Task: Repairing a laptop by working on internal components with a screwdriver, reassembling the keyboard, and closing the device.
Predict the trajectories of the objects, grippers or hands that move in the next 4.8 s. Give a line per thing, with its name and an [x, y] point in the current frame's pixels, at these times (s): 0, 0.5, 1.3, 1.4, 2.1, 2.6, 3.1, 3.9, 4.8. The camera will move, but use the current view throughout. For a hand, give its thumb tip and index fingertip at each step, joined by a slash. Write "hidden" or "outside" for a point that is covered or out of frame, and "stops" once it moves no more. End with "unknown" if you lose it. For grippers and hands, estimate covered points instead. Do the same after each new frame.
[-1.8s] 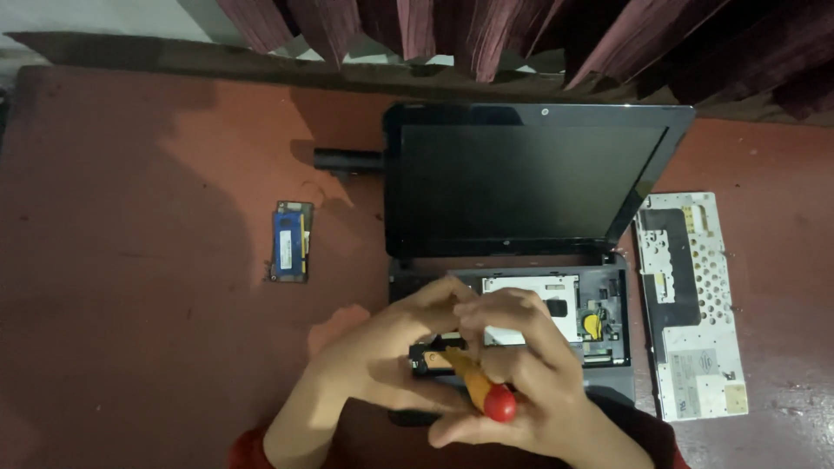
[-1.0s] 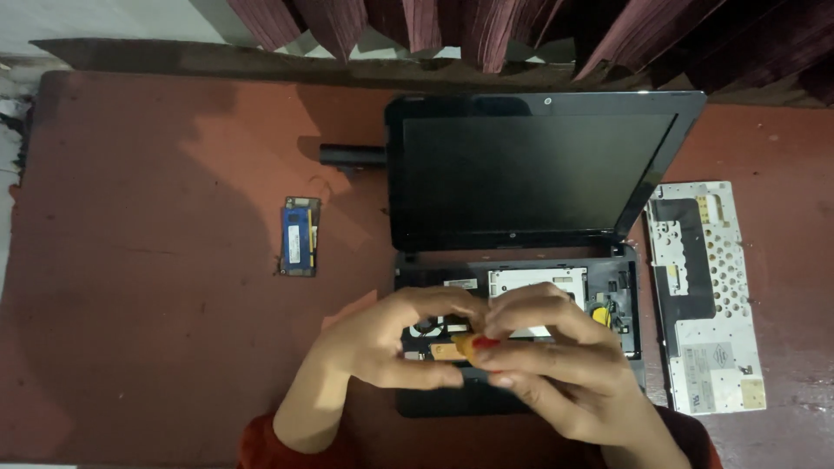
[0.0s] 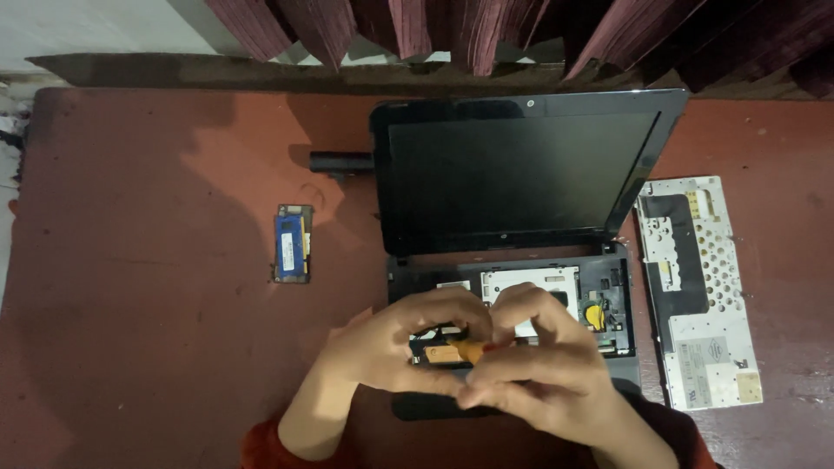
yellow screwdriver with red cap: [469, 350] [465, 373] [466, 361] [467, 364] [463, 374] [394, 413] [406, 388] [470, 366] [461, 360]
left hand: [469, 394]/[492, 345] [451, 384]/[485, 356] [458, 350]/[482, 350] [456, 352]/[477, 350] [455, 353]/[476, 355] [415, 407]/[433, 393] [418, 392]/[455, 379] [472, 375]/[468, 360] [425, 326]/[445, 307]
right hand: [471, 402]/[462, 385] [477, 417]/[461, 388] [492, 387]/[461, 387] [486, 389]/[457, 382] [468, 404]/[426, 357] [347, 434]/[384, 398] [390, 459]/[371, 404] [423, 400]/[477, 356] [443, 373]/[467, 348]

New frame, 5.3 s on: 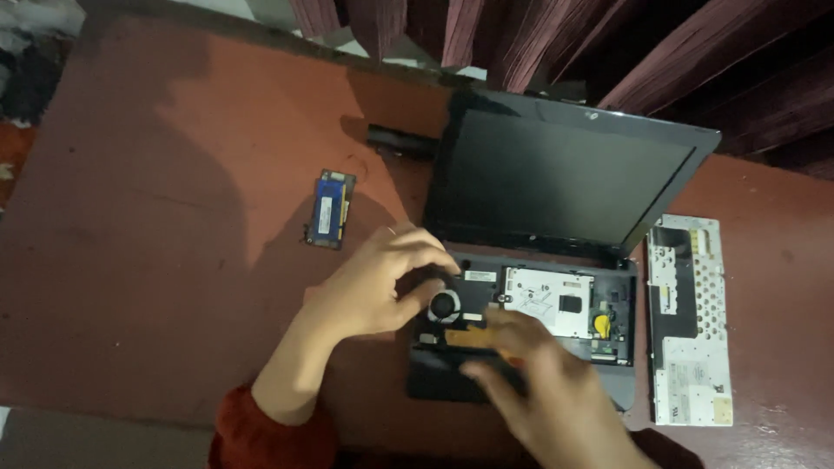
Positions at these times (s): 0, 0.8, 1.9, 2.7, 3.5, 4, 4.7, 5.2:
yellow screwdriver with red cap: [512, 352] [472, 338] [425, 344] [430, 339] [428, 341] [441, 333] stops
left hand: [441, 285]/[456, 274] [421, 310]/[427, 275] [404, 357]/[445, 313] [410, 373]/[454, 313] [401, 372]/[463, 291] [423, 331]/[430, 336] [442, 355]/[441, 336] [423, 330]/[453, 345]
right hand: [471, 376]/[498, 329] [468, 346]/[511, 350] [394, 371]/[428, 293] [412, 362]/[468, 350] [423, 371]/[459, 333] [507, 381]/[421, 333] [416, 356]/[492, 346] [436, 372]/[416, 341]

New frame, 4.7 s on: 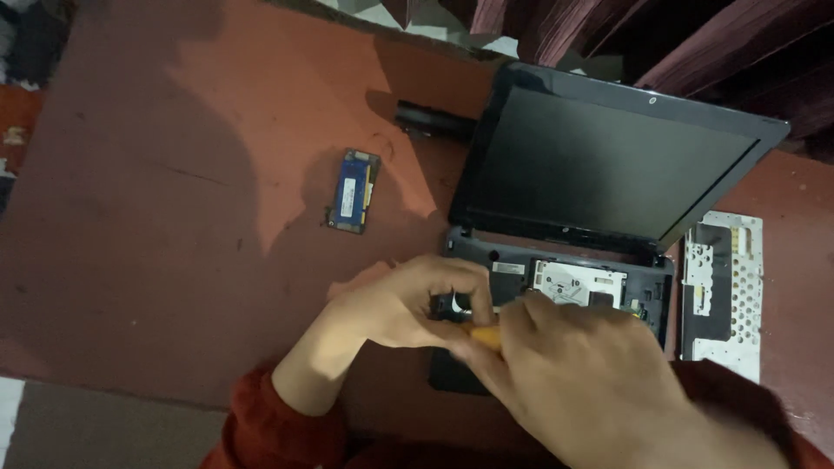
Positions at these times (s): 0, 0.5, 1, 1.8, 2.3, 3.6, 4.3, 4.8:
yellow screwdriver with red cap: [486, 336] [487, 338] [460, 328] [455, 342] [472, 349] [766, 356] [770, 384] [784, 381]
left hand: [481, 355]/[479, 334] [463, 328]/[490, 344] [461, 364]/[500, 319] [464, 372]/[510, 322] [484, 338]/[484, 357] [436, 351]/[455, 325] [533, 376]/[483, 319] [598, 388]/[582, 334]
right hand: [449, 353]/[529, 345] [476, 374]/[455, 339] [411, 352]/[498, 326] [450, 353]/[439, 356] [539, 378]/[448, 369] outside/[787, 357] [833, 363]/outside outside

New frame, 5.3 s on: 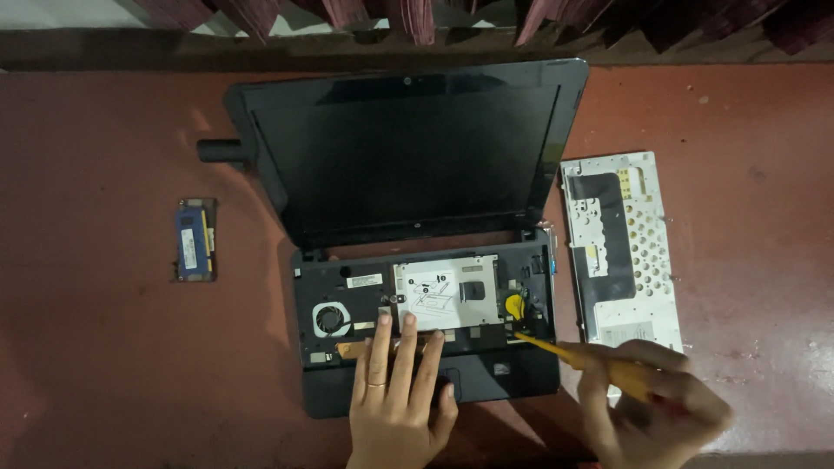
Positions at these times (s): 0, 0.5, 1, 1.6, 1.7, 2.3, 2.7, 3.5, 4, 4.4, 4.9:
yellow screwdriver with red cap: [599, 367] [572, 372] [540, 373] [567, 366] [534, 374] [597, 357] [567, 337] stops
black laptop keyboard with silver back: [623, 271] [623, 271] [623, 271] [623, 271] [623, 271] [623, 271] [623, 271] [606, 263] [599, 357] [460, 413] [107, 348]
left hand: [447, 383]/[440, 333] [448, 384]/[440, 333] [448, 373]/[438, 338] [401, 304]/[418, 281] [402, 308]/[415, 285] [403, 282]/[390, 250] [385, 268]/[394, 255] [395, 274]/[399, 244] [667, 430]/[762, 402] outside/[410, 344] [175, 363]/[135, 314]
right hand: [588, 363]/[636, 383] [560, 370]/[568, 406] [558, 421]/[532, 372] [553, 382]/[568, 356] [527, 392]/[525, 374] [589, 328]/[615, 285] [585, 327]/[616, 264] [583, 374]/[685, 304] [791, 460]/[742, 396] [745, 350]/[710, 323] [509, 377]/[532, 338]

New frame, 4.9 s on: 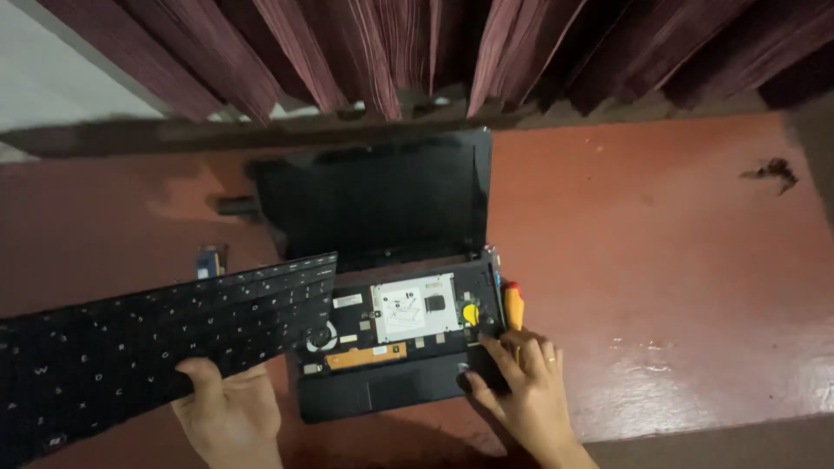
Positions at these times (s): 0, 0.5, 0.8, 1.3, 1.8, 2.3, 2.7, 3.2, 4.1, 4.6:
black laptop keyboard with silver back: [150, 352] [206, 337] [264, 310] [349, 307] [397, 298] [400, 296] [401, 298] [403, 297] stops
left hand: [203, 358]/[176, 321] [272, 348]/[230, 319] [260, 328]/[276, 288] [328, 331]/[326, 393] [369, 334]/[380, 345] [378, 334]/[394, 328] [380, 337]/[391, 344] stops
right hand: [469, 372]/[483, 337] [462, 368]/[472, 337] [473, 337]/[464, 319] [456, 324]/[450, 320] [483, 316]/[477, 304] [477, 319]/[471, 310] [475, 319]/[469, 311] [473, 330]/[466, 313] [483, 335]/[473, 313] [473, 344]/[463, 328]

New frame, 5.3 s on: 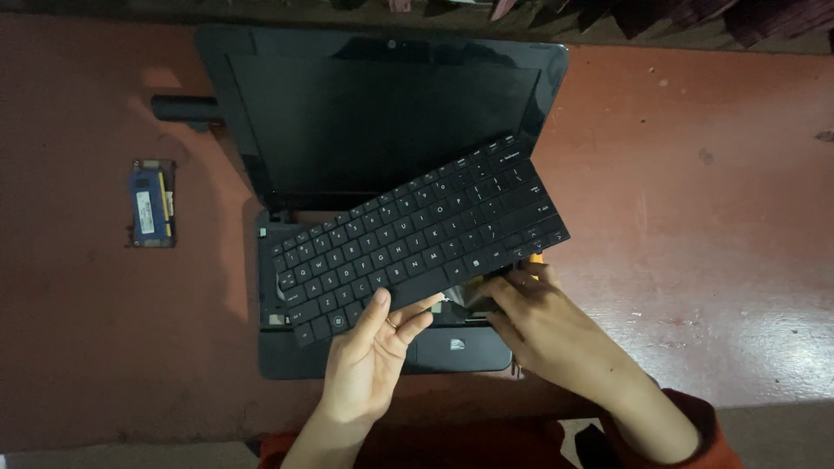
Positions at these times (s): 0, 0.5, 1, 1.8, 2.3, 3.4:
black laptop keyboard with silver back: [417, 242] [416, 243] [415, 245] [402, 269] [397, 295] [394, 287]
left hand: [381, 297]/[401, 312] [383, 296]/[408, 309] [383, 296]/[404, 297] [335, 310]/[299, 365] [280, 312]/[270, 300] [435, 408]/[418, 281]
right hand: [489, 318]/[481, 298] [480, 319]/[476, 293] [477, 311]/[499, 279] [531, 293]/[549, 213] [517, 312]/[547, 259] [514, 172]/[560, 95]

